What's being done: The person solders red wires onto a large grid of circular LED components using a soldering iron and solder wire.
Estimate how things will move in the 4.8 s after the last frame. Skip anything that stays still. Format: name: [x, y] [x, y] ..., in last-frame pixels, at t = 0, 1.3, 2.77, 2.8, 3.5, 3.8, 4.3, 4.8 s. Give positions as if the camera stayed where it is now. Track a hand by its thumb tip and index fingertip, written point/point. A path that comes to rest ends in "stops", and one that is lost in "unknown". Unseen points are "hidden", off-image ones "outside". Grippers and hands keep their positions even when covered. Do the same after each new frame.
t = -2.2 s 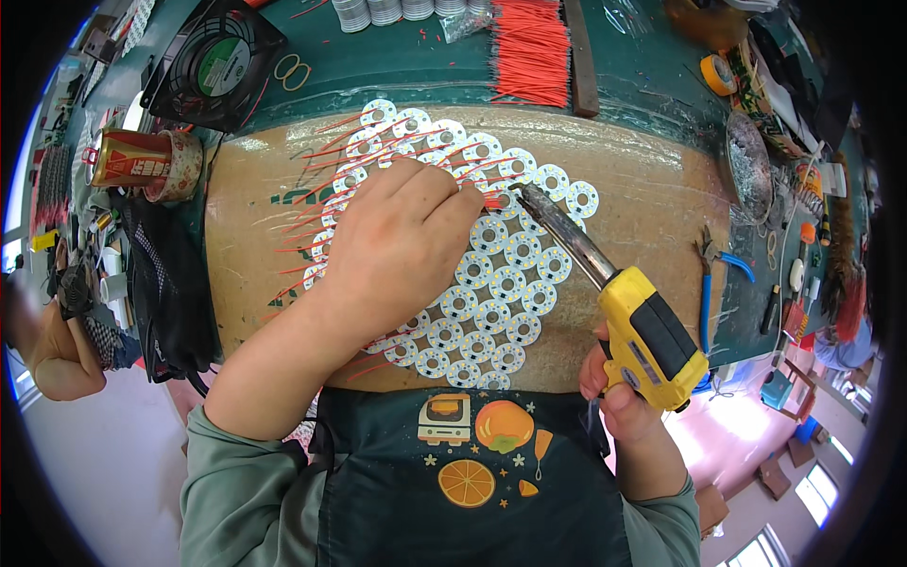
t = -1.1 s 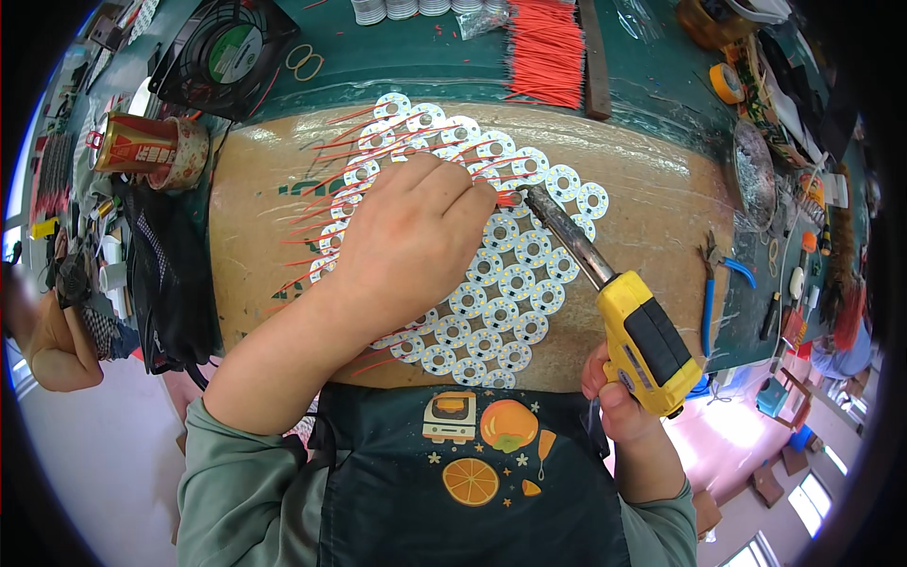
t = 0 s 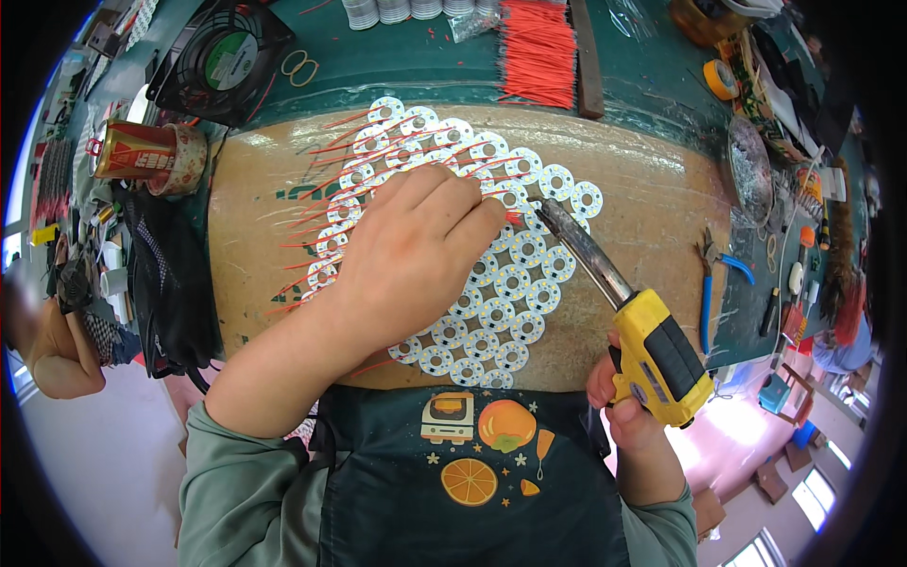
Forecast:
yellow soldering gun: [646, 323] [641, 324] [616, 337] [616, 337] [633, 335] [640, 347] [631, 353] [622, 351]
small bunch of red wires: [512, 217] [511, 217] hidden hidden [484, 232] [499, 252] [499, 261] [493, 260]
right hand: [612, 409]/[604, 364] [602, 408]/[597, 379] [577, 413]/[579, 374] [577, 412]/[579, 374] [602, 422]/[591, 380] [605, 431]/[597, 382] [592, 430]/[591, 405] [583, 422]/[587, 402]

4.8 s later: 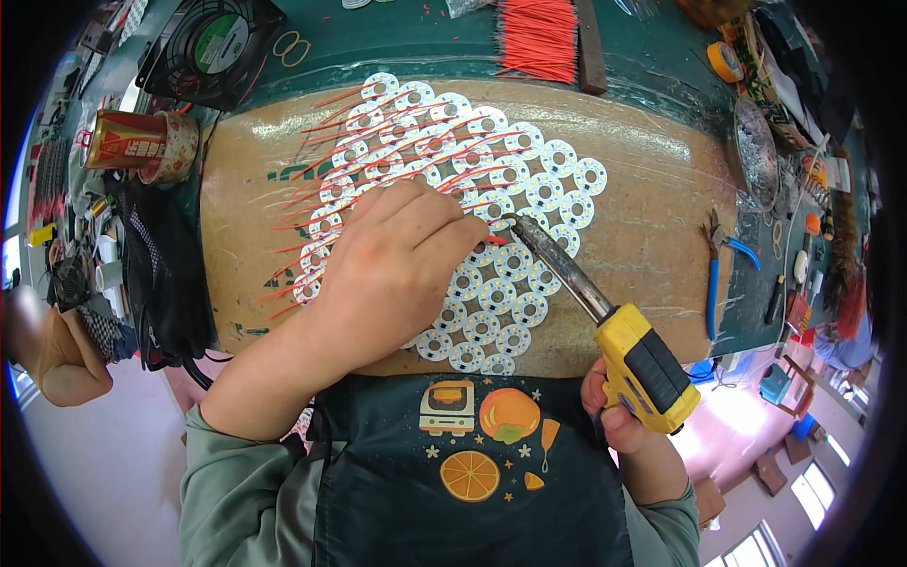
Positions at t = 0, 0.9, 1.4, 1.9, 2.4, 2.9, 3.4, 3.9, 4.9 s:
yellow soldering gun: [628, 336] [642, 345] [611, 356] [610, 353] [624, 355] [632, 368] [621, 373] stops
small bunch of red wires: [493, 240] [485, 249] [473, 247] [475, 247] [474, 247] [480, 284] [480, 264] stops
left hand: [447, 248]/[474, 229] [441, 255]/[467, 236] [425, 269]/[455, 243] [423, 267]/[455, 243] [425, 266]/[453, 242] [428, 288]/[456, 272] [430, 287]/[463, 263] [432, 282]/[464, 261] [433, 279]/[461, 261]
right hand: [588, 410]/[592, 389] [607, 434]/[594, 376] [571, 430]/[581, 416] [567, 423]/[581, 416] [582, 426]/[587, 414] [591, 438]/[590, 410] [582, 440]/[587, 421] stops

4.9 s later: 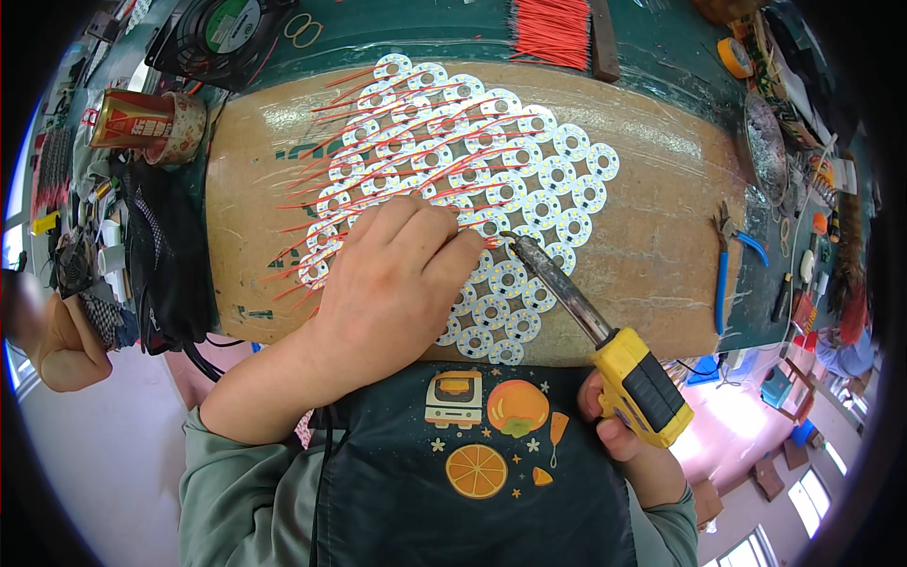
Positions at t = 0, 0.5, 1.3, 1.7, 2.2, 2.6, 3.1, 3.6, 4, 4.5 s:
yellow soldering gun: [626, 359] [614, 369] [607, 366] [601, 370] [622, 377] [617, 388] [615, 379] [624, 378] [619, 388] [608, 382]
small bunch of red wires: [490, 242] [466, 264] [465, 259] [466, 259] [468, 261] [478, 277] [477, 273] [478, 272] [462, 292] [454, 288]
left hand: [443, 262]/[473, 242] [421, 289]/[449, 262] [424, 291]/[453, 259] [426, 285]/[453, 260] [426, 284]/[454, 259] [437, 302]/[464, 280] [438, 298]/[464, 278] [437, 298]/[464, 276] [423, 316]/[448, 293] [434, 319]/[444, 293]
right hand: [586, 426]/[592, 411] [574, 437]/[588, 420] [570, 431]/[586, 420] [563, 435]/[563, 395] [571, 460]/[575, 392] [569, 455]/[579, 398] [573, 440]/[581, 405] [584, 443]/[591, 418] [580, 452]/[586, 420] [572, 444]/[570, 399]

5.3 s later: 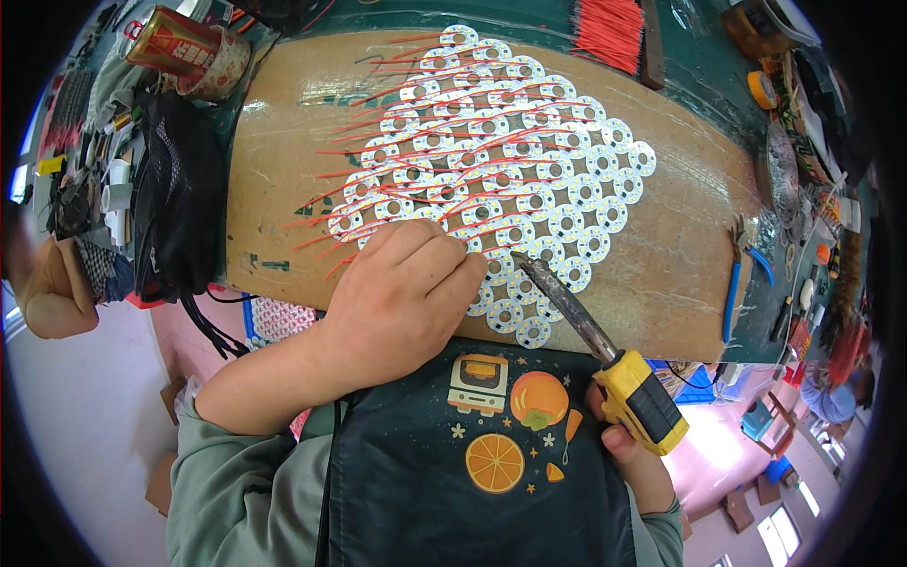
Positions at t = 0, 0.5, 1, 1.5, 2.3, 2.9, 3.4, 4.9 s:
yellow soldering gun: [628, 377] [655, 361] [722, 298] [731, 290] [733, 288] [739, 292] [675, 342] [637, 359]
grid of white circular LED boards: [500, 179] [500, 174] [505, 144] stops
small bunch of red wires: hidden hidden hidden hidden [612, 23] [571, 91] [503, 238] [508, 254]
left hand: [448, 285]/[483, 263] [456, 292]/[475, 205] [527, 124]/[536, 91] [576, 44]/[579, 44] [588, 40]/[579, 32] [543, 93]/[550, 79] [452, 252]/[485, 222] [458, 272]/[487, 241]
right hand: [589, 437]/[594, 414] [622, 424]/[612, 387] [699, 371]/[673, 291] [711, 362]/[679, 285] [711, 360]/[680, 283] [716, 364]/[686, 285] [643, 428]/[626, 331] [604, 422]/[598, 397]

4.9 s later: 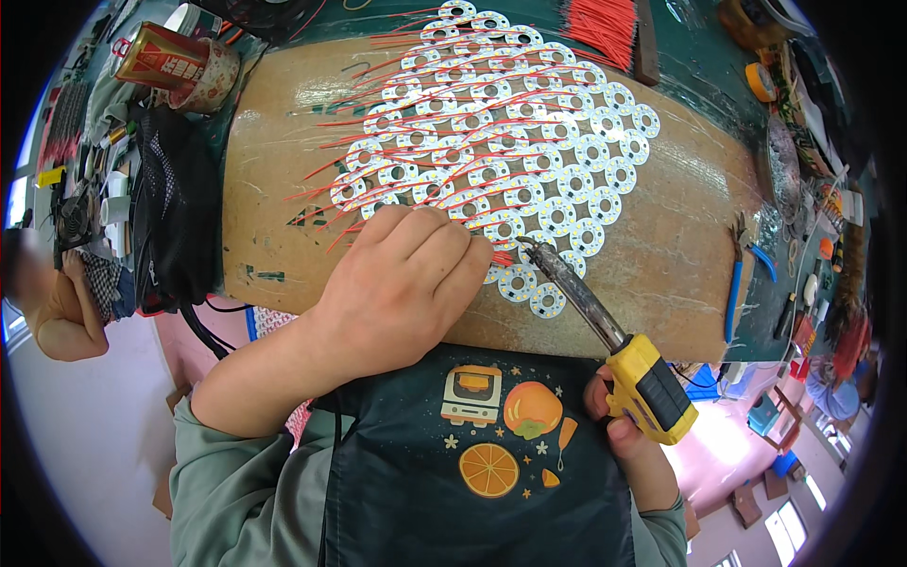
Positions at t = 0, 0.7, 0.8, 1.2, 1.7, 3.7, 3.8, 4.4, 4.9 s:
yellow soldering gun: [638, 361] [637, 360] [641, 359] [633, 360] [633, 370] [620, 382] stops
small bunch of red wires: [502, 259] [502, 259] [502, 258] [500, 259] [476, 288] stops
left hand: [452, 279]/[480, 247] [451, 281]/[481, 247] [452, 281]/[481, 248] [448, 281]/[480, 249] [413, 302]/[453, 271] [433, 309]/[466, 276] [432, 308]/[465, 275] [426, 303]/[461, 278] [427, 303]/[461, 277]
right hand: [604, 426]/[598, 400] [605, 426]/[599, 397] [609, 426]/[602, 399] [599, 424]/[598, 409] [599, 434]/[600, 417] [587, 442]/[595, 422] [586, 442]/[595, 423] [585, 439]/[591, 423] [592, 442]/[596, 422]

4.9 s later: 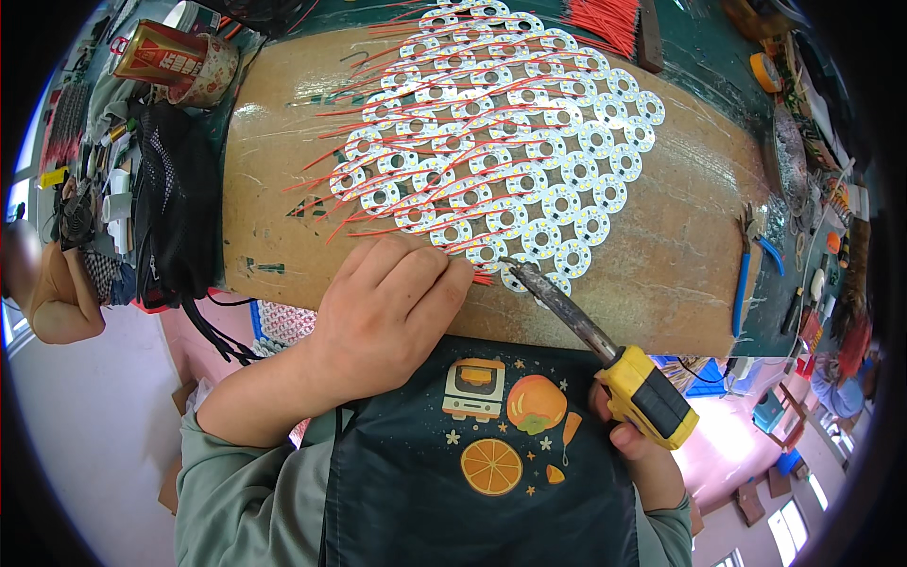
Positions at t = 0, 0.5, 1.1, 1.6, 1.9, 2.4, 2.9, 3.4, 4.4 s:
yellow soldering gun: [631, 373] [648, 379] [636, 382] [633, 380] [644, 383] [640, 394] [631, 391] [630, 391] [635, 400]
small bunch of red wires: [482, 279] [510, 290] [514, 273] [515, 273] [513, 272] [522, 290] [515, 286] [514, 286] [544, 286]
left hand: [429, 293]/[464, 266] [449, 308]/[490, 272] [462, 289]/[500, 268] [463, 289]/[497, 268] [463, 289]/[496, 268] [470, 311]/[508, 284] [462, 303]/[501, 287] [461, 303]/[501, 287] [493, 304]/[535, 287]
right hand: [598, 437]/[602, 416] [616, 441]/[612, 414] [598, 439]/[607, 426] [594, 438]/[606, 427] [613, 443]/[610, 423] [605, 450]/[610, 428] [595, 446]/[597, 413] [598, 449]/[603, 421] [604, 452]/[611, 441]

